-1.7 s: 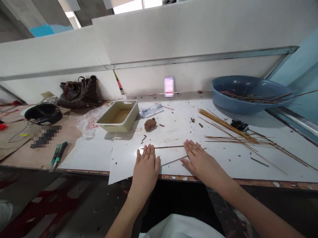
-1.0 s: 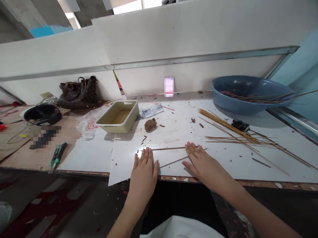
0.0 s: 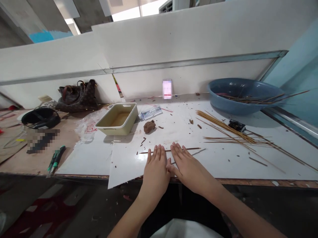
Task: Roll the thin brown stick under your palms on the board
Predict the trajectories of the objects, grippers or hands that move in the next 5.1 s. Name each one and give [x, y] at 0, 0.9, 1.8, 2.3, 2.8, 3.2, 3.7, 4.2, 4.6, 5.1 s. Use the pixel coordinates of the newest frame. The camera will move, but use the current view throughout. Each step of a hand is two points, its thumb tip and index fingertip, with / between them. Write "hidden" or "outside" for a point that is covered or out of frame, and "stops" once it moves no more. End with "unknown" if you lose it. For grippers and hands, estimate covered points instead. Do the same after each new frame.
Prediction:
left hand: [167, 159]/[165, 147] [166, 167]/[166, 153] [163, 165]/[162, 152] [162, 160]/[160, 149] [161, 160]/[158, 149] [161, 158]/[157, 147] [158, 157]/[157, 146] [157, 158]/[154, 147] [158, 164]/[154, 151] [156, 165]/[153, 152]
right hand: [168, 165]/[170, 146] [169, 170]/[172, 152] [169, 167]/[174, 149] [169, 164]/[173, 146] [170, 161]/[174, 145] [170, 159]/[174, 143] [172, 158]/[175, 142] [174, 159]/[176, 144] [177, 165]/[178, 148] [177, 164]/[179, 147]

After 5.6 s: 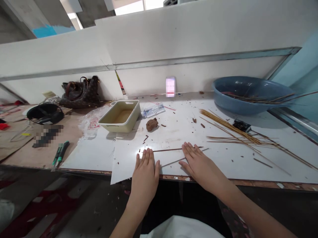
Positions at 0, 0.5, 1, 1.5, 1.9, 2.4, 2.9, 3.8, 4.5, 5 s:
thin brown coated stick: [172, 149] [172, 148] [173, 150] [173, 148] [173, 151] [173, 149] [172, 144] stops
left hand: [157, 161]/[153, 149] [156, 158]/[151, 147] [172, 163]/[169, 151] [173, 155]/[169, 143] [173, 164]/[170, 150] [172, 163]/[168, 149] [170, 148]/[166, 138] [140, 143]/[143, 142] [141, 145]/[145, 143] [143, 148]/[147, 146]
right hand: [179, 161]/[181, 146] [177, 159]/[181, 141] [180, 166]/[182, 149] [172, 160]/[176, 144] [176, 168]/[177, 149] [177, 165]/[177, 146] [175, 156]/[176, 141] [174, 150]/[174, 137] [173, 148]/[175, 135] [175, 154]/[174, 139]

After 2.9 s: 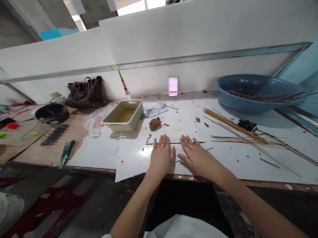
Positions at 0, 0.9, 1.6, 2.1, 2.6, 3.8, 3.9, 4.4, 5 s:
thin brown coated stick: [175, 143] [173, 141] [173, 140] [174, 142] [175, 142] [174, 137] [174, 138] [174, 135] [174, 133]
left hand: [173, 147]/[168, 137] [143, 142]/[146, 141] [145, 144]/[148, 142] [146, 147]/[150, 145] [149, 148]/[151, 138] [172, 146]/[167, 137] [172, 145]/[168, 136] [170, 141]/[166, 132] [168, 138]/[166, 130]
right hand: [178, 155]/[179, 140] [177, 149]/[177, 136] [176, 147]/[178, 134] [178, 153]/[177, 138] [178, 154]/[179, 140] [173, 147]/[173, 134] [174, 148]/[172, 135] [172, 144]/[170, 132] [172, 142]/[171, 131]

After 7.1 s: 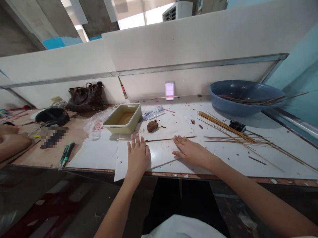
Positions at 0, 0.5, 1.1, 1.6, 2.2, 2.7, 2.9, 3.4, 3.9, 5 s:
thin brown coated stick: [170, 139] [171, 139] [172, 139] [172, 141] [172, 141] [173, 140] [174, 139] [175, 139] stops
left hand: [147, 147]/[144, 138] [148, 142]/[150, 140] [147, 140]/[150, 143] [146, 141]/[149, 140] [147, 142]/[149, 143] [149, 142]/[150, 145] [149, 143]/[150, 145] [151, 145]/[154, 146] [153, 144]/[155, 145] [153, 143]/[151, 143]
right hand: [172, 152]/[173, 139] [174, 152]/[172, 139] [174, 150]/[172, 139] [177, 144]/[173, 137] [174, 142]/[170, 142] [176, 141]/[172, 143] [178, 138]/[174, 141] [180, 139]/[177, 142] stops

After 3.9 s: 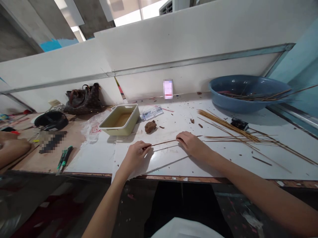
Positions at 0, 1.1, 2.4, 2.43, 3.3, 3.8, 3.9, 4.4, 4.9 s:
thin brown coated stick: [174, 140] [176, 140] [177, 140] [177, 140] [178, 142] [175, 147] stops
left hand: [150, 147]/[153, 147] [150, 146]/[149, 145] [151, 147]/[151, 153] [151, 146]/[151, 154] [153, 148]/[155, 149] [160, 152]/[161, 143] [169, 156]/[168, 144] [170, 159]/[169, 147] [167, 164]/[170, 150]
right hand: [179, 140]/[176, 143] [181, 139]/[178, 143] [181, 139]/[177, 141] [181, 140]/[177, 141] [182, 141]/[178, 144] [182, 146]/[178, 149] [180, 149]/[176, 148] [175, 163]/[173, 146] [177, 162]/[175, 148]

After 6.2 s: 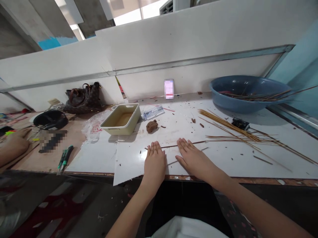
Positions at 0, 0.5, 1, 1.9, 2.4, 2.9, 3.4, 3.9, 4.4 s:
left hand: [162, 153]/[160, 142] [162, 151]/[159, 142] [162, 155]/[159, 145] [167, 154]/[169, 144] [172, 152]/[170, 143] [170, 152]/[167, 143] [169, 155]/[165, 143] [183, 158]/[181, 145] [177, 160]/[177, 147]
right hand: [176, 156]/[176, 143] [174, 155]/[177, 141] [175, 156]/[178, 142] [178, 158]/[179, 144] [177, 155]/[179, 141] [179, 155]/[179, 142] [181, 158]/[182, 143] [180, 163]/[179, 146] [179, 160]/[180, 146]

